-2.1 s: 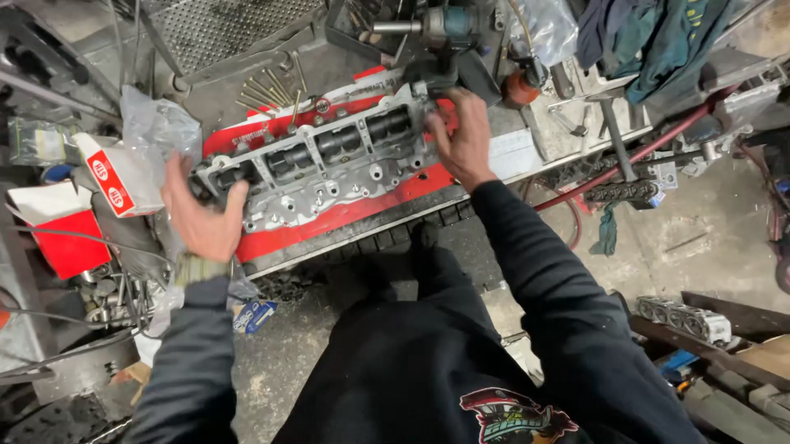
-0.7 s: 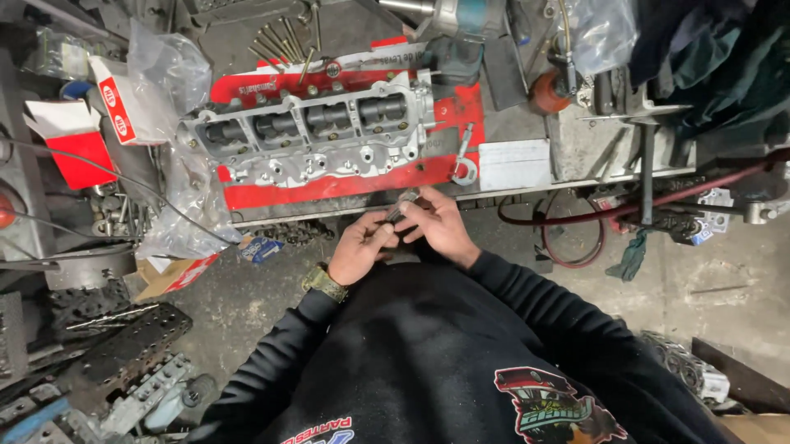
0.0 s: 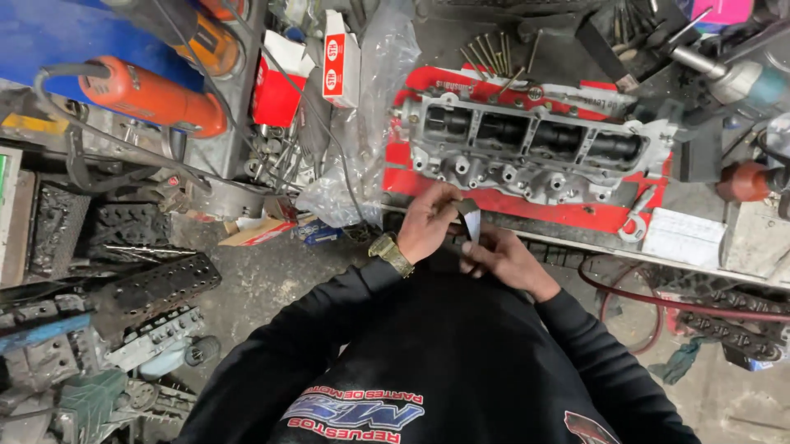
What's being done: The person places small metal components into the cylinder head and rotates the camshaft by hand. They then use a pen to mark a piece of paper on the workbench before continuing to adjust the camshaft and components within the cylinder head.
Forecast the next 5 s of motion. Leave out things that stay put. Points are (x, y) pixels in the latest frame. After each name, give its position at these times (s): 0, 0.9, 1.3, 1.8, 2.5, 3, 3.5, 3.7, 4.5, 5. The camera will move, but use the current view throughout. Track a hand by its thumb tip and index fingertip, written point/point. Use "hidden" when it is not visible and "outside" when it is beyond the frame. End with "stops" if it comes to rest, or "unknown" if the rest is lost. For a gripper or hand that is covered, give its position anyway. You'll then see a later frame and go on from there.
steel feeler gauge set: (470, 222) (433, 179) (438, 190) (404, 165) (400, 155) (402, 155) (395, 160) (402, 139) (403, 138) (409, 139)
left hand: (453, 210)/(461, 199) (433, 172)/(438, 160) (442, 168)/(434, 160) (422, 146)/(418, 139) (427, 135)/(422, 136) (424, 138)/(424, 133) (406, 144)/(414, 147) (404, 136)/(406, 134) (405, 145)/(405, 141) (413, 144)/(417, 142)
right hand: (460, 245)/(460, 246) (431, 207)/(448, 174) (455, 212)/(457, 187) (428, 186)/(427, 161) (416, 178)/(431, 172) (413, 175)/(420, 152) (417, 155)/(428, 162) (424, 143)/(435, 142) (435, 136)/(435, 135) (442, 137)/(440, 136)

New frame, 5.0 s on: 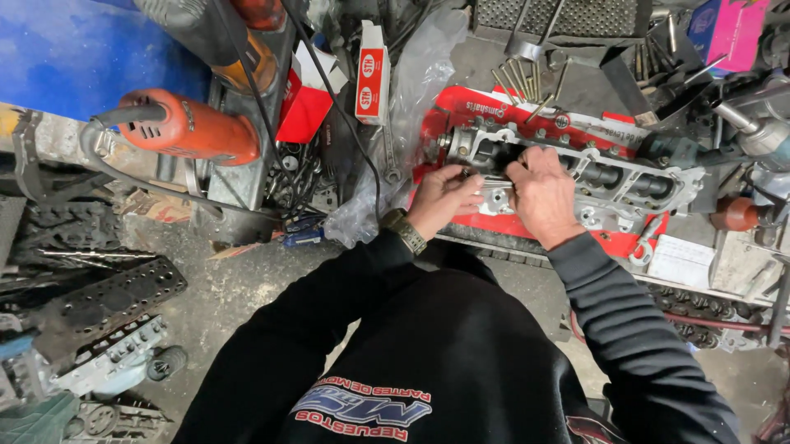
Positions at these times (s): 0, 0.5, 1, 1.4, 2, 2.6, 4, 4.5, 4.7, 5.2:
steel feeler gauge set: (486, 179) (482, 196) (476, 201) (473, 170) (466, 170) (464, 167) (476, 201) (473, 194) (475, 184) (473, 175)
left hand: (480, 179)/(476, 173) (476, 177)/(474, 175) (485, 182)/(471, 184) (466, 158)/(458, 156) (462, 163)/(458, 158) (456, 162)/(450, 159) (473, 179)/(469, 176) (469, 174)/(463, 179) (465, 167)/(457, 167) (471, 174)/(459, 165)
right hand: (513, 177)/(513, 177) (498, 208)/(500, 200) (489, 211)/(494, 217) (491, 173)/(499, 174) (495, 165)/(489, 164) (491, 163)/(488, 163) (491, 210)/(493, 209) (494, 192)/(498, 200) (492, 177)/(501, 185) (489, 176)/(496, 175)

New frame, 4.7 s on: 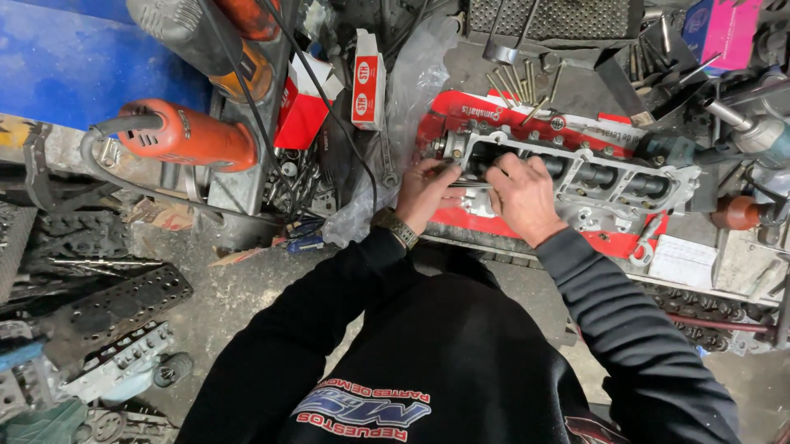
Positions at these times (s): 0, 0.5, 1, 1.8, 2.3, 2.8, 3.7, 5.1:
steel feeler gauge set: (469, 184) (467, 175) (460, 169) (480, 177) (482, 198) (478, 194) (478, 202) (478, 182)
left hand: (459, 168)/(452, 168) (466, 175)/(453, 166) (469, 172)/(454, 165) (470, 167)/(468, 168) (477, 176)/(470, 174) (472, 175)/(465, 173) (483, 181)/(478, 179) (463, 169)/(461, 170)
right hand: (485, 177)/(494, 184) (483, 176)/(490, 175) (488, 168)/(486, 166) (507, 165)/(509, 174) (489, 216)/(504, 212) (496, 215)/(504, 207) (488, 227)/(495, 215) (495, 195)/(504, 188)

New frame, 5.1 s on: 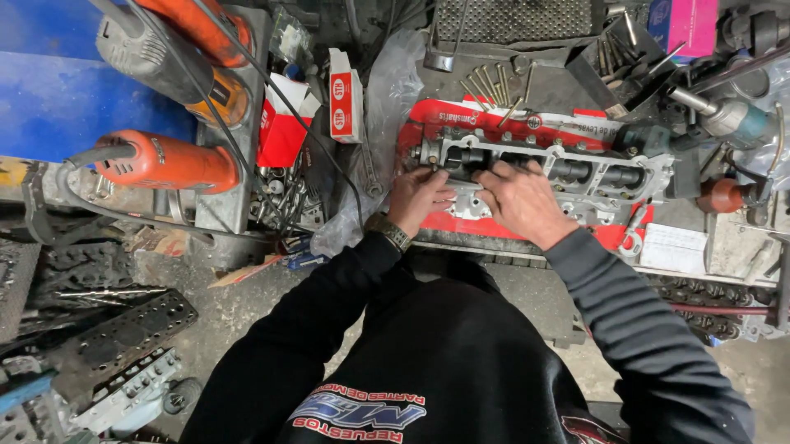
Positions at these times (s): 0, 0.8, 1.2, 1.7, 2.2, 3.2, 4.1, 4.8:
steel feeler gauge set: (460, 184) (464, 191) (460, 191) (467, 200) (460, 193) (463, 202) (465, 193) (460, 202)
left hand: (445, 172)/(445, 174) (453, 176)/(449, 181) (446, 176)/(442, 179) (472, 177)/(458, 180) (450, 176)/(448, 177) (449, 181)/(447, 180) (458, 174)/(450, 176) (447, 187)/(442, 182)
right hand: (476, 195)/(485, 187) (482, 207)/(493, 200) (478, 203)/(483, 195) (478, 223)/(493, 218) (481, 211)/(479, 201) (482, 228)/(487, 214) (485, 206)/(488, 196) (474, 225)/(478, 214)

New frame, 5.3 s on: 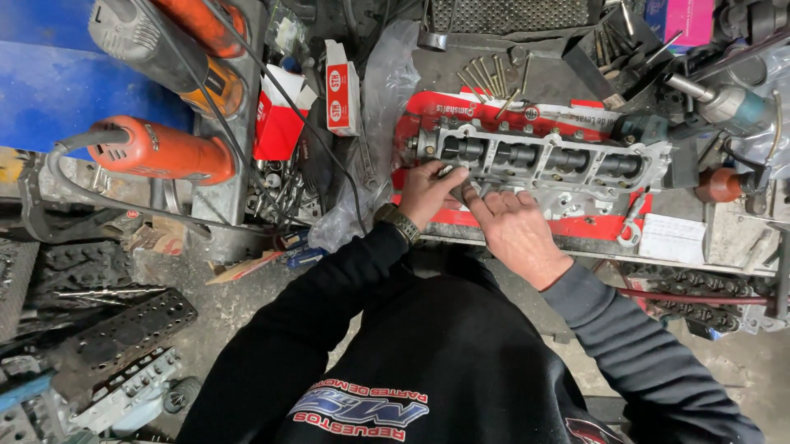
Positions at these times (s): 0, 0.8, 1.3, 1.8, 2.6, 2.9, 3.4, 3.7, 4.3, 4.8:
steel feeler gauge set: (460, 191) (457, 179) (476, 179) (480, 184) (467, 172) (463, 170) (468, 193) (465, 191) (459, 173) (459, 181)
left hand: (465, 170)/(458, 169) (441, 171)/(441, 174) (467, 153)/(462, 147) (482, 159)/(474, 156) (451, 162)/(450, 162) (449, 162)/(448, 159) (456, 179)/(462, 176) (465, 169)/(469, 161) (446, 160)/(446, 158) (446, 167)/(451, 172)
right hand: (486, 209)/(471, 192) (481, 195)/(482, 186) (483, 203)/(509, 201) (484, 198)/(506, 180) (482, 175)/(485, 171) (477, 176)/(484, 169) (484, 212)/(493, 198) (478, 206)/(484, 193) (476, 174)/(483, 172) (470, 177)/(481, 185)

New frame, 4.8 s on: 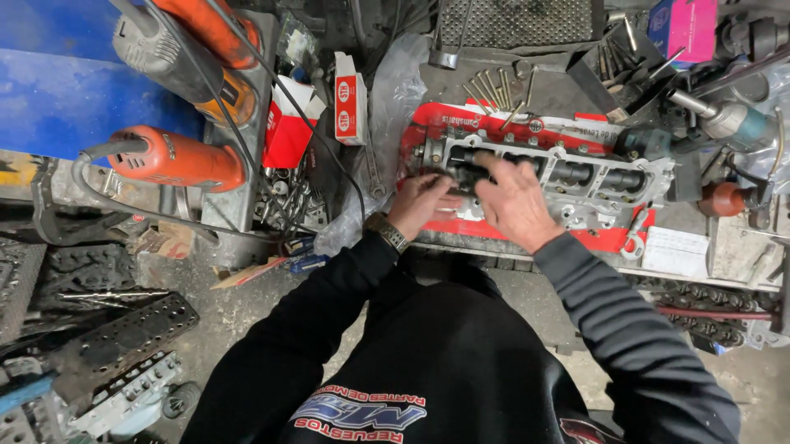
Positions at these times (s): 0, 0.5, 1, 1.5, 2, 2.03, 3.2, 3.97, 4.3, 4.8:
steel feeler gauge set: (462, 191) (468, 207) (461, 197) (464, 182) (464, 182) (464, 183) (479, 196) (483, 215) (496, 222) (527, 224)
left hand: (449, 177)/(454, 181) (467, 186)/(462, 182) (457, 181)/(450, 185) (460, 189)/(447, 179) (455, 181)/(453, 176) (455, 181)/(453, 176) (473, 173)/(475, 166) (489, 194)/(470, 196) (483, 192)/(487, 203) (543, 234)/(533, 243)
right hand: (474, 188)/(484, 195) (477, 224)/(487, 214) (476, 199)/(483, 205) (487, 181)/(487, 182) (487, 179)/(488, 182) (486, 178)/(489, 182) (490, 210)/(502, 199) (494, 233)/(504, 226) (539, 238)/(550, 230) (684, 250)/(692, 250)

